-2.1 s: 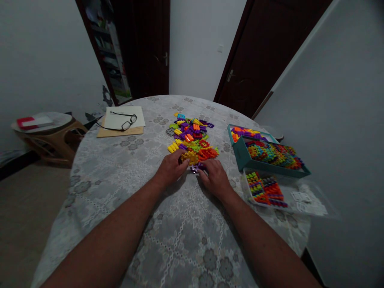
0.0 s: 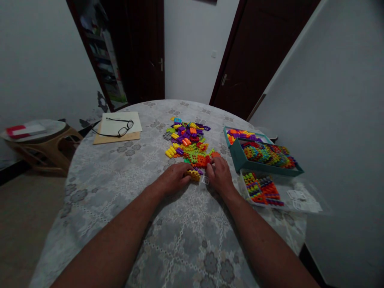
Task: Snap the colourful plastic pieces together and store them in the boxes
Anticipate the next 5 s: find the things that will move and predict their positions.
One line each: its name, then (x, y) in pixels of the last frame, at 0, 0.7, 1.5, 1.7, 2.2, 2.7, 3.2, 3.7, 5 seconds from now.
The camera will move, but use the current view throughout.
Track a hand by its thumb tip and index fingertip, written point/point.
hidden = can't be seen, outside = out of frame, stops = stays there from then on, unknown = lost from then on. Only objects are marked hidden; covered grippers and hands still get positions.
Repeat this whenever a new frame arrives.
stack of yellow, purple and red plastic pieces: (194, 175) (193, 175) (194, 174) (194, 173) (195, 172) (196, 171) (195, 172) (196, 171) (224, 158)
left hand: (188, 177)/(194, 174) (189, 177)/(194, 174) (190, 177)/(195, 168) (190, 177)/(195, 166) (190, 176)/(196, 165) (191, 174)/(195, 163) (191, 176)/(196, 168) (192, 176)/(197, 168) (195, 168)/(191, 173)
right hand: (210, 165)/(209, 166) (198, 173)/(192, 171) (217, 164)/(212, 162) (208, 168)/(204, 166) (204, 173)/(197, 167) (197, 177)/(196, 165) (202, 171)/(197, 168) (204, 173)/(200, 164) (226, 163)/(224, 157)

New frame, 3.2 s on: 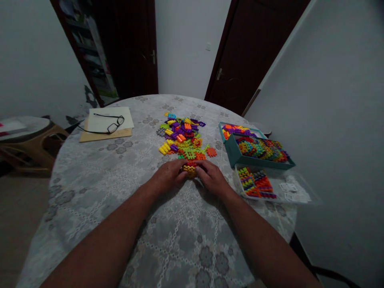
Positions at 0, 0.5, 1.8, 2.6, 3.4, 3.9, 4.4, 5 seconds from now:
stack of yellow, purple and red plastic pieces: (190, 169) (191, 168) (219, 154) hidden hidden hidden hidden hidden
left hand: (186, 173)/(191, 165) (187, 173)/(192, 165) (190, 165)/(186, 169) (190, 169)/(188, 170) (188, 167)/(186, 168) (175, 155)/(175, 155) (180, 165)/(181, 161) (183, 167)/(185, 161)
right hand: (197, 168)/(192, 164) (199, 169)/(195, 160) (221, 159)/(219, 153) unknown

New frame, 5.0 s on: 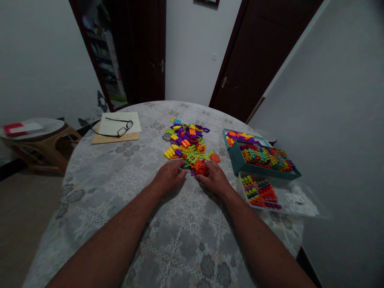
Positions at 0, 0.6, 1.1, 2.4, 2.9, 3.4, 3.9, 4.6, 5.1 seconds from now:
stack of orange plastic pieces: (200, 169) (190, 171) (190, 165) (182, 164) (185, 167) (191, 171) (193, 177) (192, 176) (192, 174)
left hand: (187, 172)/(188, 166) (191, 168)/(188, 173) (187, 167)/(187, 165) (181, 168)/(183, 161) (182, 169)/(185, 168) (188, 172)/(190, 171) (190, 179)/(192, 177) (187, 179)/(190, 174) (186, 178)/(194, 169)
right hand: (198, 176)/(201, 170) (192, 182)/(189, 174) (197, 170)/(194, 169) (199, 168)/(198, 164) (209, 161)/(206, 158) (199, 169)/(192, 165) (206, 172)/(202, 169) (197, 171)/(196, 177) (190, 182)/(189, 169)

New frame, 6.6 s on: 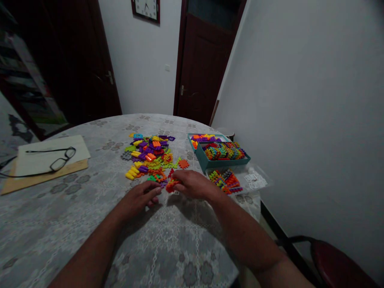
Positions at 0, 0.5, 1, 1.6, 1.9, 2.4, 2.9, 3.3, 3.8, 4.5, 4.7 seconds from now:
stack of orange plastic pieces: (172, 185) (239, 151) (236, 153) hidden hidden hidden hidden hidden hidden hidden hidden
small green plastic piece: (151, 178) (151, 178) (151, 178) (151, 178) (151, 178) (151, 178) (154, 184) (151, 189) (145, 184) hidden hidden
left hand: (163, 188)/(162, 191) (165, 191)/(163, 191) (164, 191)/(162, 191) (157, 184)/(156, 186) (140, 178)/(142, 177) (143, 185)/(146, 179) (152, 191)/(154, 181) (152, 192)/(152, 188) (146, 186)/(144, 184) (151, 186)/(156, 180) (145, 185)/(149, 176)
right hand: (175, 186)/(174, 183) (242, 152)/(238, 148) (238, 157)/(235, 155) (236, 160)/(232, 159) (198, 186)/(193, 182) (170, 182)/(167, 177) (162, 186)/(162, 180) (161, 191)/(160, 189) (162, 185)/(161, 187) (167, 180)/(164, 175) (181, 169)/(180, 161)

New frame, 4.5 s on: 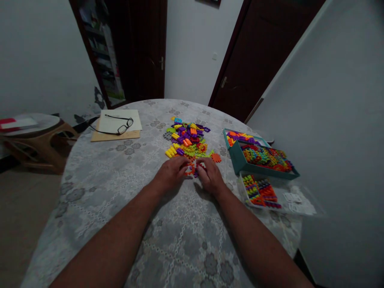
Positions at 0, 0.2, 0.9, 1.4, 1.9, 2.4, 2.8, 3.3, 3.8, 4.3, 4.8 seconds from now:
stack of orange and red square pieces: (216, 158) (216, 158) (215, 159) (191, 170) (193, 173) (191, 172) (190, 171) stops
left hand: (186, 168)/(191, 164) (180, 165)/(185, 158) (187, 171)/(188, 173) (185, 172)/(192, 165) (187, 174)/(190, 173) (187, 174)/(190, 173) (185, 172)/(190, 171) (185, 171)/(188, 164) (188, 173)/(188, 172) (187, 173)/(188, 170) (185, 174)/(189, 165)
right hand: (200, 167)/(198, 161) (214, 161)/(214, 152) (215, 160)/(217, 158) (199, 171)/(193, 172) (203, 168)/(197, 166) (204, 158)/(205, 156) (205, 157)/(202, 154) (195, 169)/(187, 161) (202, 159)/(201, 150) (207, 158)/(203, 155) (196, 162)/(191, 161)

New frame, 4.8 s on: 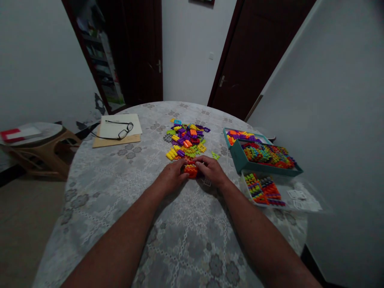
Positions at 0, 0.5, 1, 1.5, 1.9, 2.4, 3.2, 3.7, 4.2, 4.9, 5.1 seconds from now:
stack of orange and red square pieces: (191, 170) (191, 172) (193, 174) (193, 174) (192, 173) (191, 171) (188, 168) (210, 164) (294, 159) (292, 162) (294, 163)
left hand: (186, 175)/(190, 166) (186, 175)/(192, 167) (190, 178)/(191, 176) (189, 177)/(191, 176) (189, 177)/(191, 176) (186, 175)/(191, 161) (187, 172)/(191, 163) (192, 169)/(190, 161) (189, 166)/(188, 164) (187, 165)/(186, 164) (185, 163)/(185, 162)
right hand: (197, 163)/(192, 162) (192, 164)/(188, 165) (193, 164)/(193, 160) (203, 158)/(202, 161) (199, 164)/(199, 162) (197, 165)/(194, 164) (188, 173)/(187, 167) (210, 167)/(210, 163) (299, 161)/(294, 156) (298, 169)/(288, 162) (296, 171)/(286, 157)

